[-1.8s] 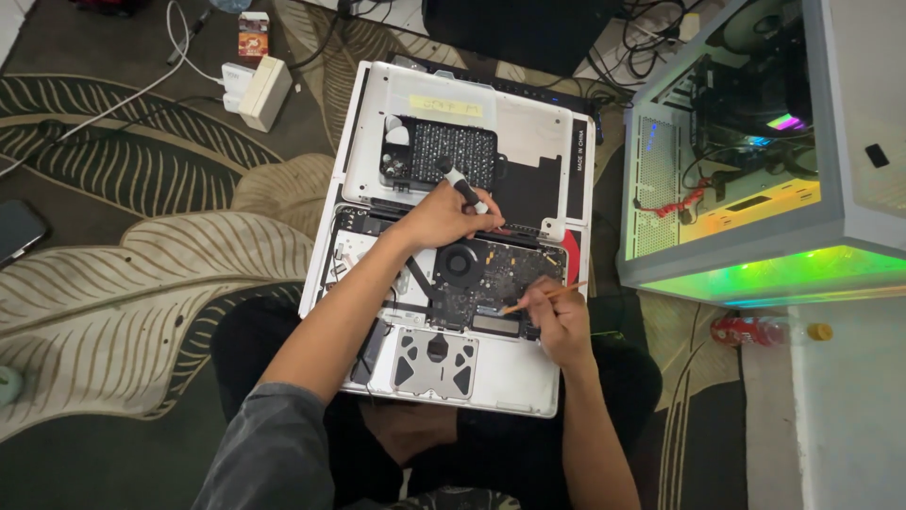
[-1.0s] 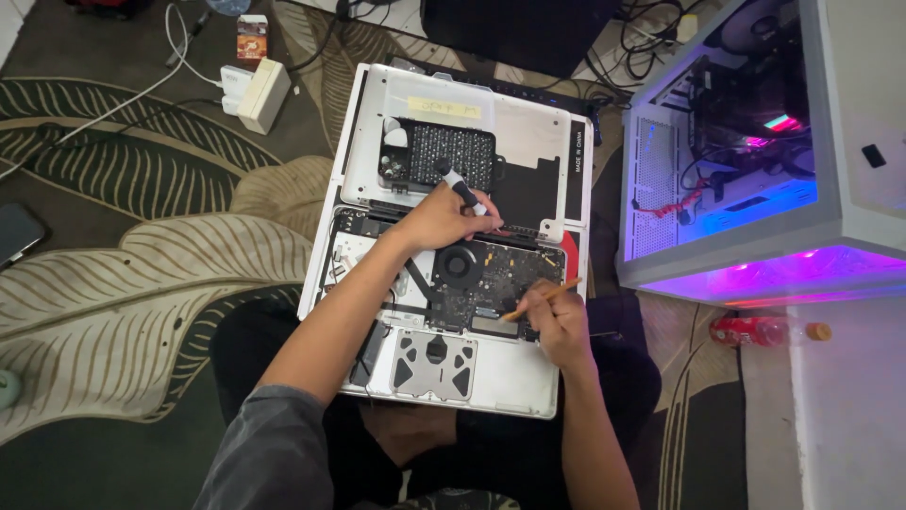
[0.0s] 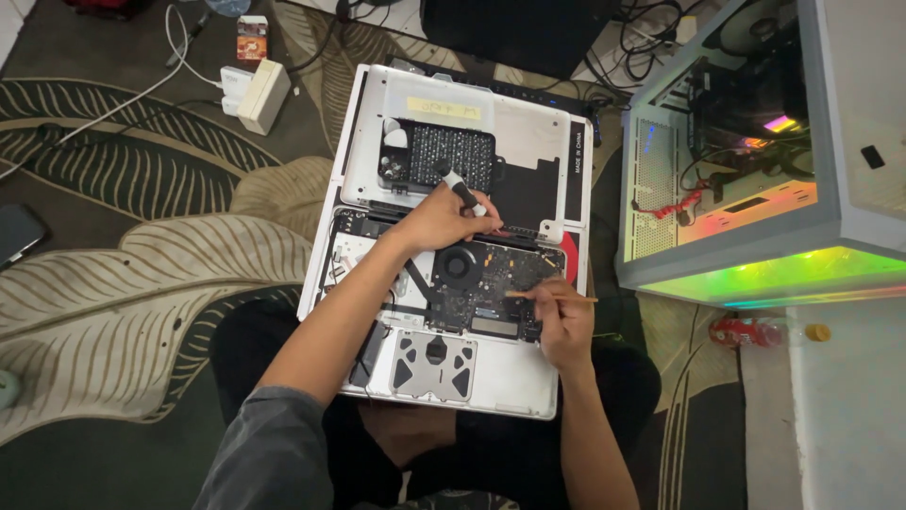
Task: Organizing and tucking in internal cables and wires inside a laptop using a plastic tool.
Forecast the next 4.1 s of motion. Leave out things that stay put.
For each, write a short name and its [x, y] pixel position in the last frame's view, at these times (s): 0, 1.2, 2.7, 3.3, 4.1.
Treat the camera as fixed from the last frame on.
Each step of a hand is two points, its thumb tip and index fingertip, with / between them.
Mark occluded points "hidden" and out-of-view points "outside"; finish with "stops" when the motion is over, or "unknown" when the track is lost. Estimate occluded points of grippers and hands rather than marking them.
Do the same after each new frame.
small orange-handled brush: [551, 296] [583, 303] [587, 298] [581, 284] [528, 258]
black and silver precision screwdriver: [466, 195] [472, 222] [474, 220] [467, 211] [416, 226]
left hand: [489, 229]/[496, 223] [495, 261]/[498, 254] [495, 257]/[496, 252] [490, 248]/[492, 244] [447, 250]/[447, 252]
right hand: [540, 285]/[524, 304] [582, 287]/[557, 311] [579, 287]/[568, 309] [578, 272]/[559, 290] [519, 250]/[508, 266]

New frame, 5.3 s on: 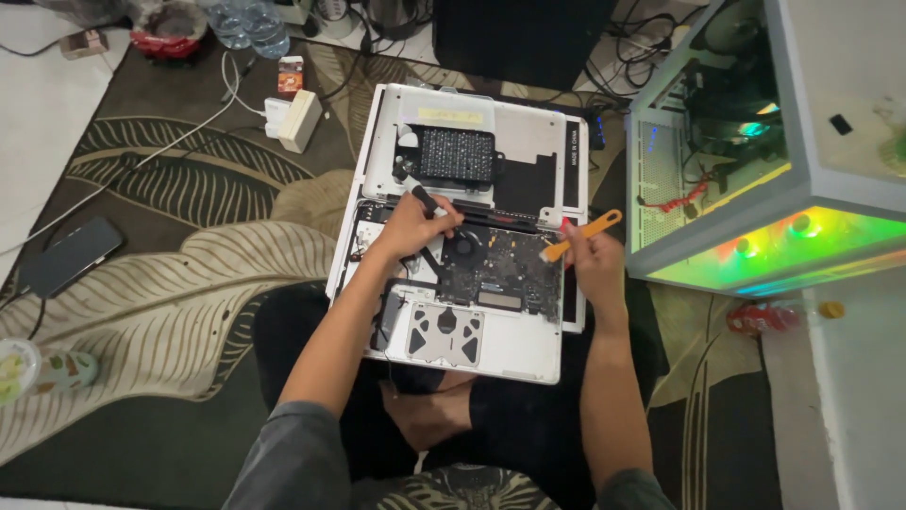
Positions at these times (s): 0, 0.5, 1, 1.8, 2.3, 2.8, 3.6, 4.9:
small orange-handled brush: [580, 235] [578, 235] [578, 236] [587, 257] [564, 260] [595, 249] [573, 255] [587, 251]
right hand: [570, 227]/[561, 251] [571, 226]/[559, 238] [572, 226]/[557, 239] [573, 245]/[565, 281] [555, 259]/[549, 278] [587, 239]/[575, 252] [562, 248]/[556, 269] [580, 241]/[567, 254]

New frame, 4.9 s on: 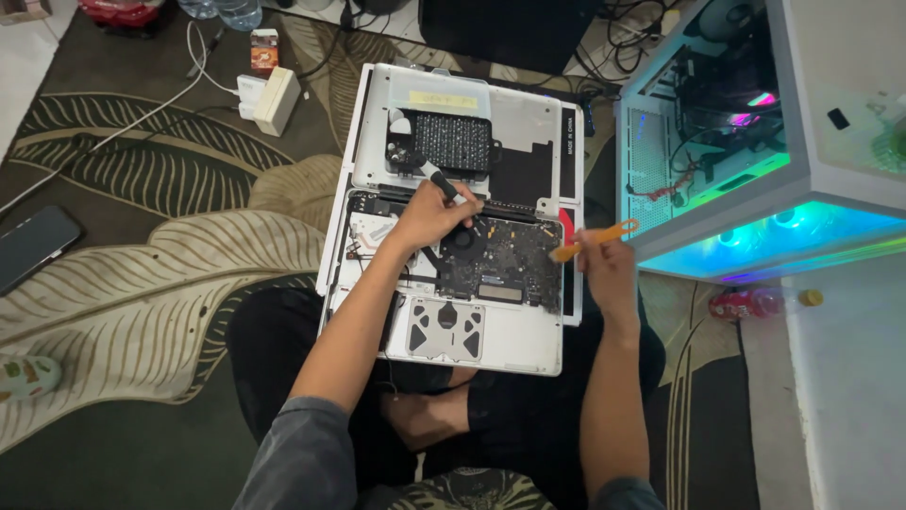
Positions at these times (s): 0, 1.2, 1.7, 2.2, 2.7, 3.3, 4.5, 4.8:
small orange-handled brush: [592, 241] [582, 256] [602, 236] [570, 247] [593, 236] [595, 232] [565, 252] [566, 249]
right hand: [585, 232]/[571, 244] [583, 248]/[571, 264] [594, 224]/[581, 237] [556, 241]/[552, 261] [585, 226]/[572, 253] [588, 220]/[575, 241] [552, 243]/[550, 268] [555, 244]/[547, 261]

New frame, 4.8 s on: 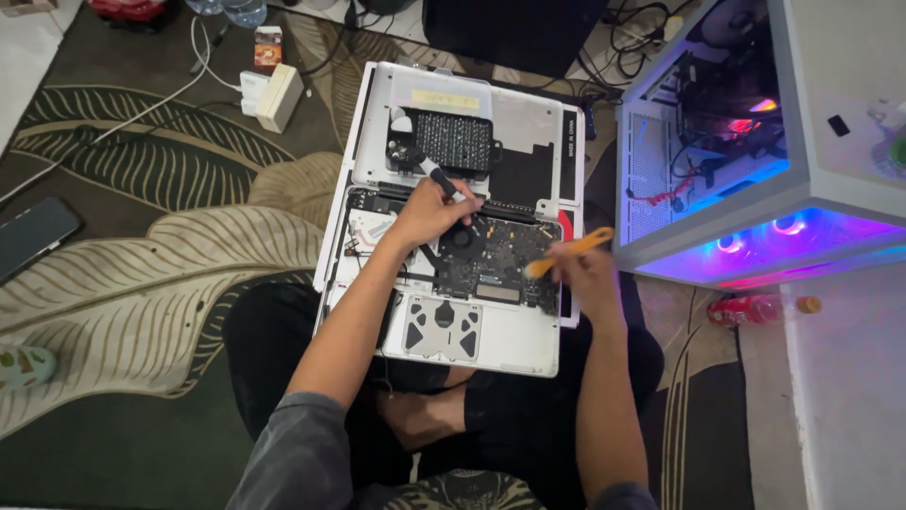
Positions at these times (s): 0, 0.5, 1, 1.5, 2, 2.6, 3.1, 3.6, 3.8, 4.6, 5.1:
small orange-handled brush: [568, 252] [593, 238] [573, 251] [585, 239] [600, 241] [592, 240] [578, 244] [549, 243] [588, 229] [549, 254] [537, 250]
right hand: [557, 247]/[548, 263] [587, 226]/[573, 245] [559, 241]/[558, 268] [577, 229]/[567, 261] [597, 226]/[578, 248] [582, 228]/[578, 264] [568, 238]/[561, 260] [536, 241]/[540, 271] [582, 219]/[569, 238] [540, 242]/[525, 260] [524, 243]/[515, 255]

